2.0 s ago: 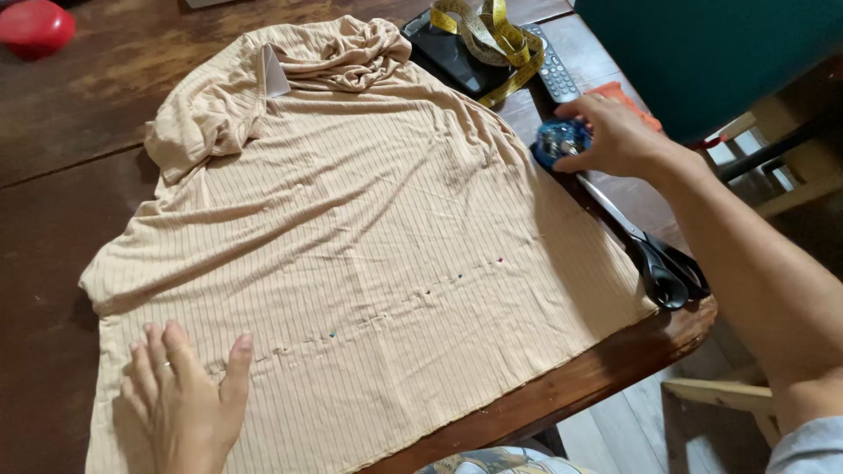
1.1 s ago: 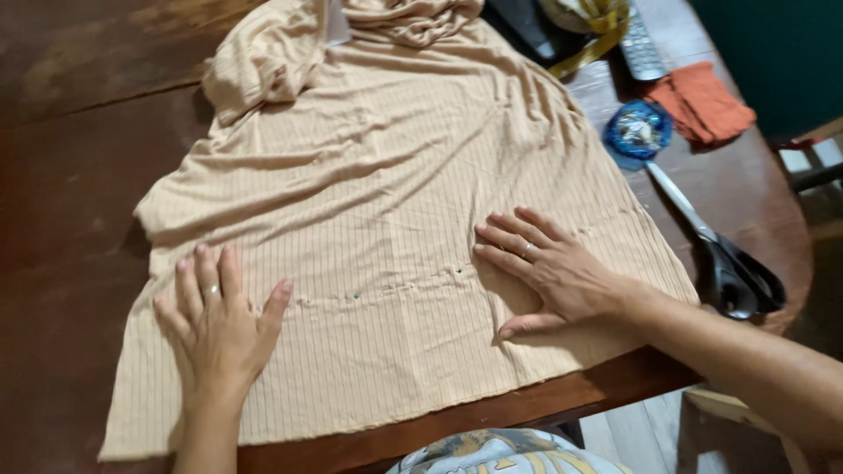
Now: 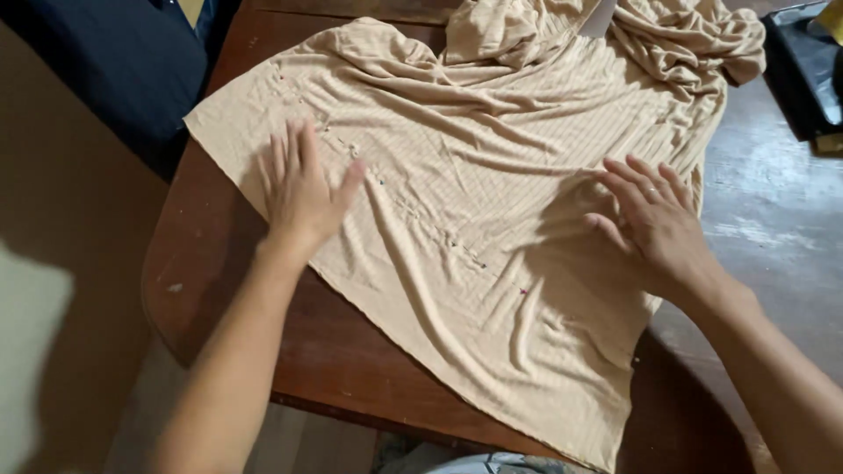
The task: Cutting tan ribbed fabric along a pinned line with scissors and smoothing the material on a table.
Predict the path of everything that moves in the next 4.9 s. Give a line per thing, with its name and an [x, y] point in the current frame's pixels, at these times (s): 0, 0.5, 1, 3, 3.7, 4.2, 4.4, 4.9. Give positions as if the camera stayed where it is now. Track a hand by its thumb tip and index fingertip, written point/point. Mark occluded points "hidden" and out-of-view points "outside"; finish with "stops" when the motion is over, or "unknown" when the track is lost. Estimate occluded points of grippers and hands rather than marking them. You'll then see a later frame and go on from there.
tan ribbed shirt: [481, 184] [479, 176] [498, 184] [483, 171] stops
black-handled scissors: outside outside outside outside [725, 404] [691, 374] [696, 374] [697, 378]
left hand: [362, 161]/[306, 116] [345, 171]/[298, 124] [435, 109]/[388, 75] [583, 473]/[605, 393] [551, 468]/[580, 413] stops
right hand: [594, 218]/[593, 172] [590, 240]/[604, 184] [609, 260]/[612, 205] outside [730, 465]/[741, 473] [693, 436]/[729, 457] stops

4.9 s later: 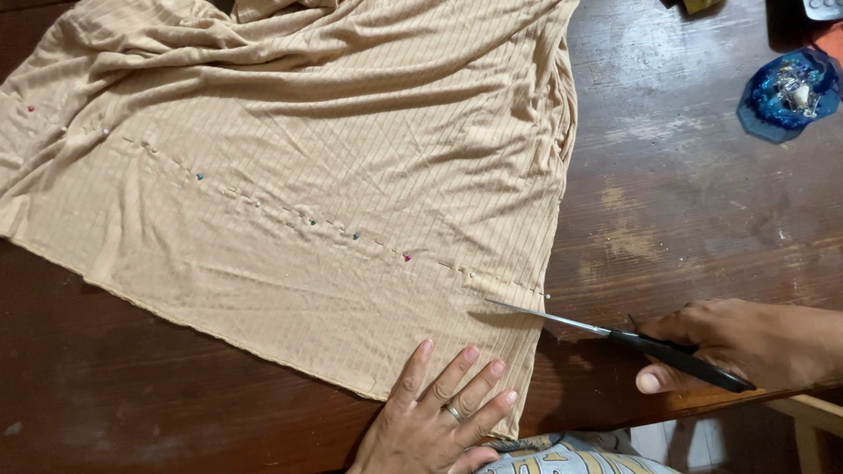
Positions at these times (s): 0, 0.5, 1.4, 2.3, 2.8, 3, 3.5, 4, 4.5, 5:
black-handled scissors: [616, 336] [619, 334] [612, 334] [593, 328] [592, 330] [590, 329] [574, 323] [564, 322] [550, 321] [532, 317]
right hand: [633, 379]/[671, 383] [635, 378]/[672, 382] [629, 379]/[645, 373] [638, 370]/[625, 325] [607, 377]/[631, 376] [600, 375]/[647, 375] [627, 370]/[601, 327] [591, 369]/[595, 350] [567, 367]/[605, 369] [552, 360]/[593, 359]

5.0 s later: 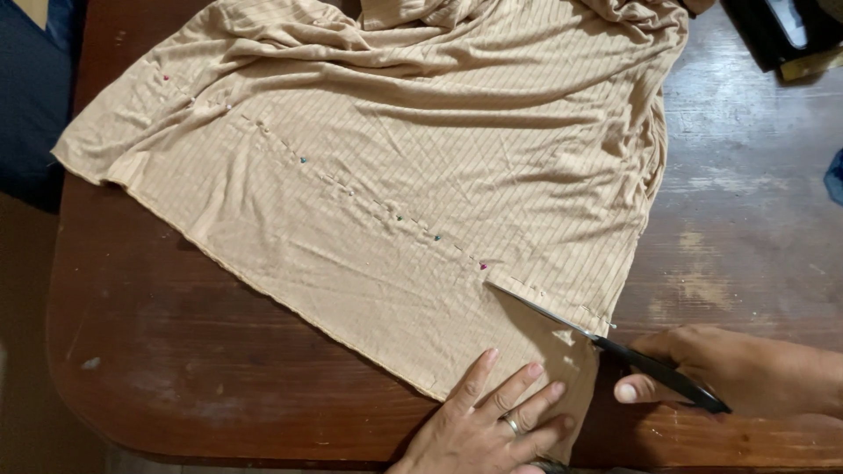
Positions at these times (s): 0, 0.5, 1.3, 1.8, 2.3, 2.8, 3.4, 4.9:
black-handled scissors: [603, 342] [590, 338] [574, 332] [556, 323] [542, 316] [524, 307] [509, 297] [457, 275]
left hand: outside/[563, 421] [544, 441]/[567, 422] [542, 446]/[569, 421] [537, 454]/[571, 421] [535, 458]/[575, 421] [533, 437]/[568, 418] [536, 425]/[571, 417] [457, 368]/[430, 380]
right hand: [615, 389]/[656, 395] [594, 382]/[591, 392] [581, 379]/[606, 390] [562, 369]/[578, 388] [551, 362]/[562, 380] [528, 351]/[562, 369] [510, 346]/[557, 354] [450, 313]/[523, 335]

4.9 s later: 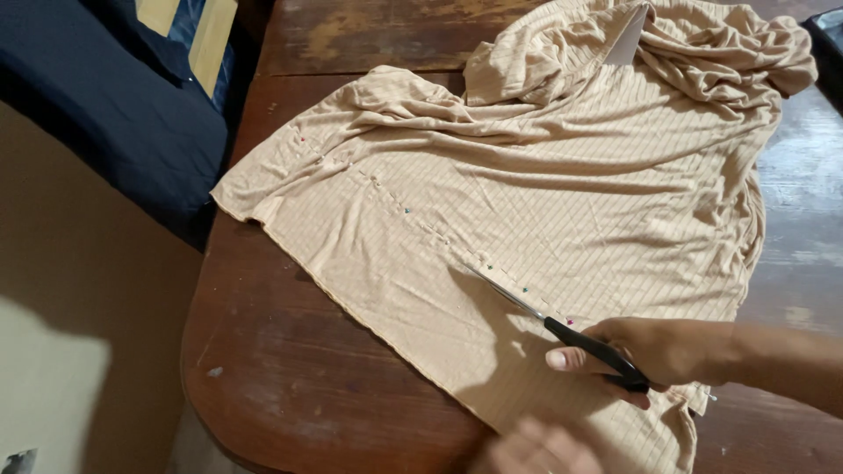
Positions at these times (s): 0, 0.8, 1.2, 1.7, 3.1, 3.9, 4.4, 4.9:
black-handled scissors: [552, 325] [537, 312] [528, 305] [515, 297] [480, 275] [460, 265] [450, 259] [444, 257]
left hand: [550, 417]/[524, 425] [474, 387]/[393, 316] [474, 387]/[390, 316] [473, 388]/[389, 316] stops
right hand: [545, 361]/[620, 391] [533, 344]/[584, 378] [517, 338]/[599, 368] [503, 326]/[576, 356] [467, 304]/[536, 329] [443, 291]/[511, 322] [437, 280]/[499, 310] [426, 281]/[497, 312]

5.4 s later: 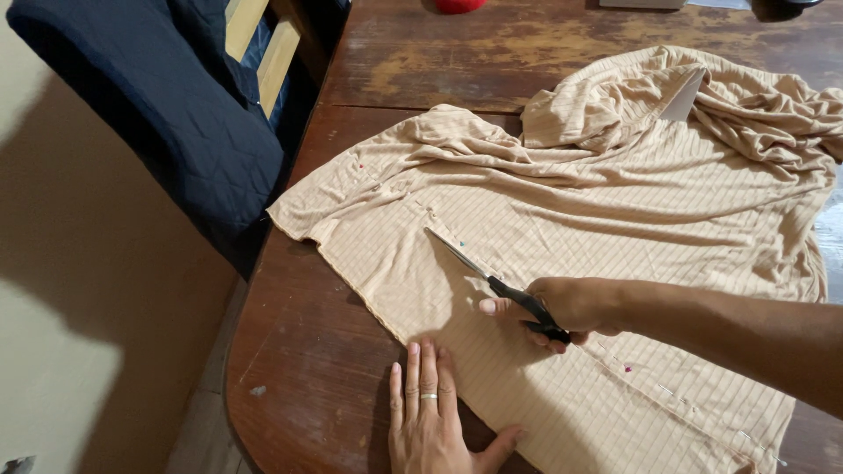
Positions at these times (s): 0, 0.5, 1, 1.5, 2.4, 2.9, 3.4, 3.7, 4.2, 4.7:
tan ribbed shirt: [591, 253] [591, 253] [591, 253] [591, 253] [615, 260] [660, 297] [711, 331] stops
black-handled scissors: [497, 284] [485, 275] [478, 268] [483, 269] [696, 236] [801, 295] outside [775, 471] outside [693, 446]
left hand: [523, 424]/[441, 347] [524, 425]/[441, 348] [524, 427]/[441, 348] [524, 426]/[446, 351] [524, 431]/[516, 403] outside outside outside/[494, 383] outside/[503, 392] outside/[504, 393]
right hand: [477, 305]/[543, 340] [465, 292]/[532, 327] [459, 287]/[517, 325] [461, 288]/[522, 323] [743, 259]/[753, 269] outside outside outside outside outside

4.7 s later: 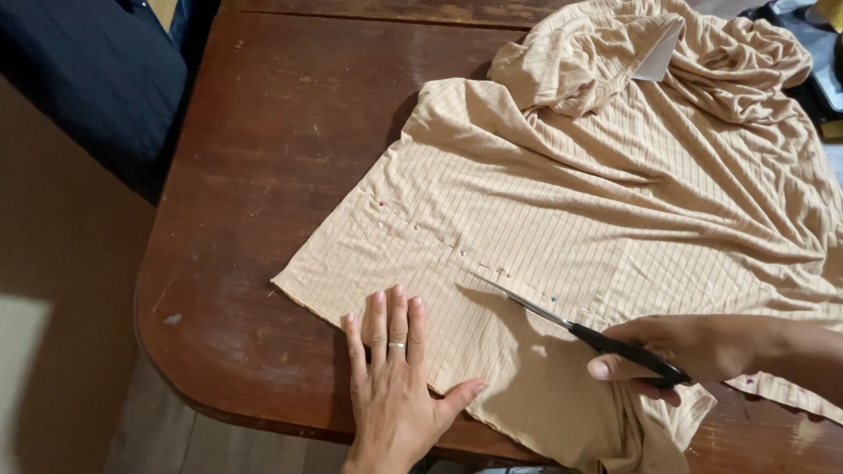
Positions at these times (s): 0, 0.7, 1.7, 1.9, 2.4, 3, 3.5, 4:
black-handled scissors: [580, 332] [570, 325] [551, 317] [550, 316] [550, 318] [527, 307] [513, 298] [505, 294]
right hand: [592, 373]/[644, 383] [575, 365]/[628, 372] [555, 359]/[602, 365] [553, 358]/[601, 361] [551, 361]/[599, 363] [526, 346]/[576, 353] [511, 337]/[560, 347] [503, 331]/[553, 344]

